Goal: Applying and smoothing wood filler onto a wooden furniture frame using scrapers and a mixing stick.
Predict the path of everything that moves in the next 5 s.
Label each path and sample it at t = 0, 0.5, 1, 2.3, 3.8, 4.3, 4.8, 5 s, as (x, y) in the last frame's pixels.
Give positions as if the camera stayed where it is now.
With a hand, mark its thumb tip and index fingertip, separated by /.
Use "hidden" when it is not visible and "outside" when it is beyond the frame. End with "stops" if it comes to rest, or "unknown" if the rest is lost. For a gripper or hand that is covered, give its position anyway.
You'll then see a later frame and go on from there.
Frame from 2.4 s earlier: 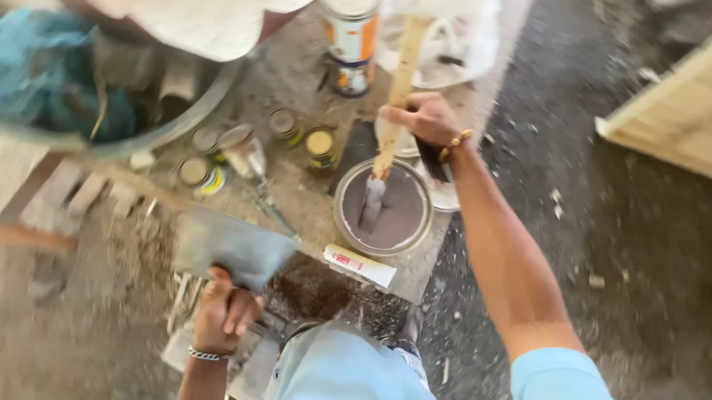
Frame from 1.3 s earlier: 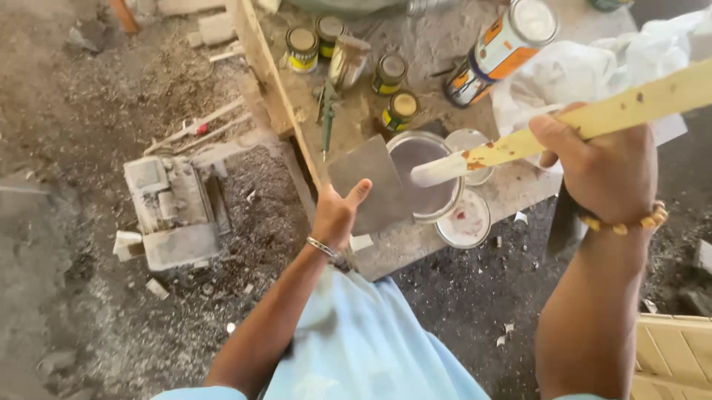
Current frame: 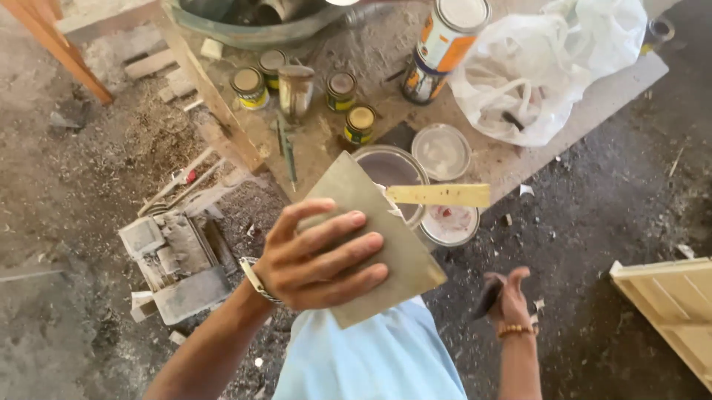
wide metal scraper plate: (369, 239) (399, 255) (403, 312) outside (336, 353) outside outside outside
black-handled scraper: (488, 298) (492, 238) (472, 222) outside (454, 242) outside outside outside
left hand: (374, 261)/(381, 260) (373, 274)/(383, 250) (373, 320)/(395, 299) outside (307, 373)/(319, 343) outside outside outside
right hand: (503, 259)/(487, 276) (497, 248)/(496, 230) (477, 251)/(460, 219) outside (469, 252)/(444, 236) outside outside outside

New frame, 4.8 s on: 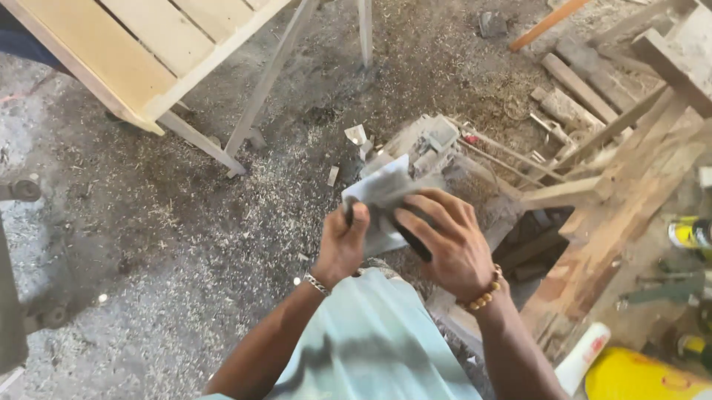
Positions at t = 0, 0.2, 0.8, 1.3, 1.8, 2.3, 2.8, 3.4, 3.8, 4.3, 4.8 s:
wide metal scraper plate: (378, 200) (354, 110) outside outside outside outside outside outside outside outside outside
black-handled scraper: (414, 220) (380, 153) outside outside outside outside outside outside outside outside outside
left hand: (365, 208)/(361, 227) (340, 126)/(333, 154) outside outside outside outside outside outside outside outside outside
right hand: (420, 251)/(401, 215) (387, 167)/(363, 143) outside outside outside outside outside outside outside outside outside

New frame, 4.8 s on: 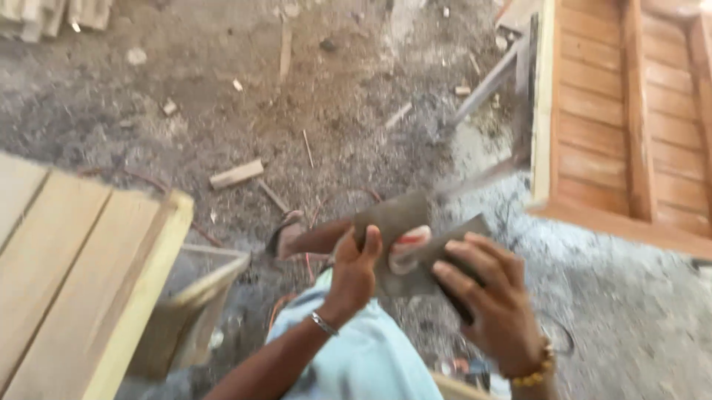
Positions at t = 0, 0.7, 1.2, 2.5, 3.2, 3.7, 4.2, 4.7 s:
wide metal scraper plate: (396, 239) outside outside outside outside outside outside outside
black-handled scraper: (458, 267) outside outside outside outside outside outside outside
left hand: (374, 224)/(383, 230) outside outside outside outside outside outside outside
right hand: (445, 291)/(438, 267) outside outside outside outside outside outside outside

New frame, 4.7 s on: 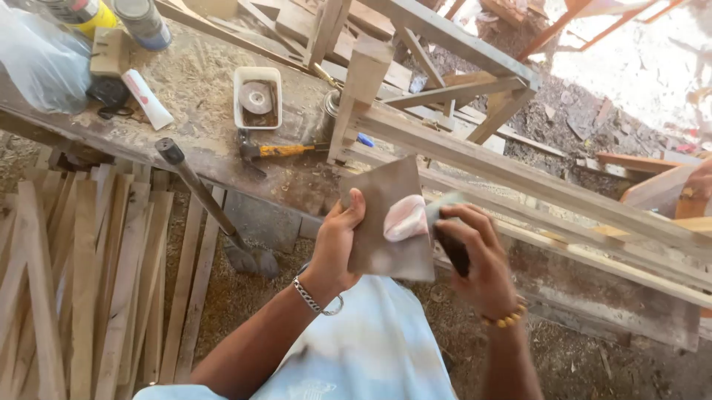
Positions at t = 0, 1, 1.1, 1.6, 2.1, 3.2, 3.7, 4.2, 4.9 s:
wide metal scraper plate: (389, 219) (411, 208) (415, 208) (394, 230) (385, 202) (378, 226) (373, 213) (391, 214) (379, 232)
black-handled scraper: (449, 231) (424, 252) (418, 260) (452, 248) (427, 255) (441, 232) (413, 253) (407, 255) (461, 242)
left hand: (355, 186)/(381, 184) (397, 222)/(409, 203) (398, 219)/(409, 196) (352, 195)/(381, 190) (363, 190)/(380, 203) (340, 194)/(365, 188) (351, 198)/(367, 209) (377, 223)/(392, 210) (341, 203)/(370, 198)
right hand: (446, 251)/(447, 227) (412, 283)/(406, 257) (413, 293)/(398, 262) (441, 259)/(444, 241) (420, 296)/(414, 272) (433, 251)/(433, 230) (410, 296)/(400, 269) (403, 289)/(394, 262) (446, 260)/(443, 238)

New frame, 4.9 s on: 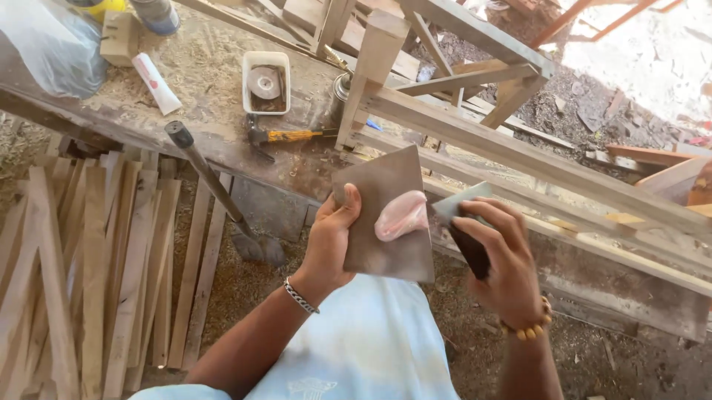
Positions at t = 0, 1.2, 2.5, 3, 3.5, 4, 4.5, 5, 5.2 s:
wide metal scraper plate: (385, 216) (358, 183) (397, 196) (379, 193) (394, 205) (403, 196) (345, 153) (382, 203) (378, 190)
black-handled scraper: (467, 226) (413, 244) (410, 236) (435, 243) (432, 232) (438, 226) (429, 250) (430, 234) (410, 235)
left hand: (348, 187)/(376, 183) (348, 201)/(348, 214) (382, 203)/(397, 190) (344, 173)/(359, 187) (367, 201)/(373, 220) (372, 210)/(373, 229) (315, 168)/(328, 191) (361, 189)/(371, 208) (362, 202)/(367, 223)
right hand: (452, 245)/(450, 221) (409, 279)/(400, 250) (409, 267)/(396, 237) (420, 255)/(430, 240) (425, 266)/(413, 231) (439, 244)/(434, 216) (418, 283)/(411, 256) (429, 267)/(424, 241) (412, 276)/(402, 253)

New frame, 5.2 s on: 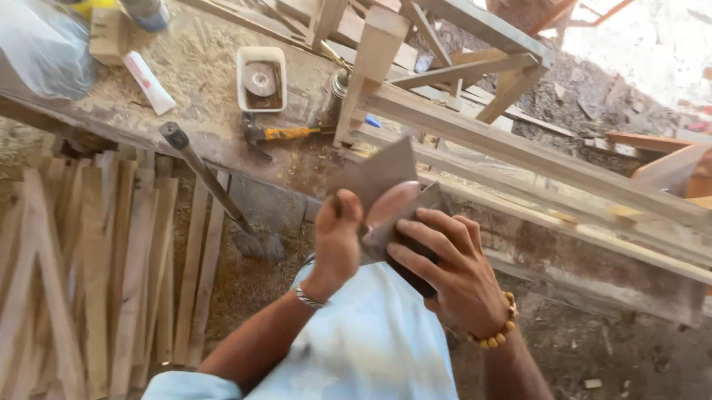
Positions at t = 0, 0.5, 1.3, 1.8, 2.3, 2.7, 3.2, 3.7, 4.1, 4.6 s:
wide metal scraper plate: (376, 189) (399, 183) (390, 208) (412, 203) (485, 248) (520, 317) (565, 378) outside (536, 338) (523, 323)
black-handled scraper: (409, 236) (426, 217) (474, 236) (516, 250) (552, 301) (704, 392) outside outside (631, 390) (548, 392)
left hand: (361, 202)/(366, 222) (389, 208)/(404, 177) (348, 177)/(376, 176) (366, 175)/(398, 173) (439, 221)/(468, 210) (484, 295)/(509, 291) (541, 343)/(568, 341) (554, 362)/(575, 373) (520, 328)/(507, 334) (504, 338)/(494, 339)
right hand: (412, 277)/(401, 255) (421, 250)/(410, 225) (466, 248)/(462, 223) (508, 276)/(552, 243) (540, 316)/(566, 308) outside outside outside (625, 399)/(636, 393) outside/(539, 399)

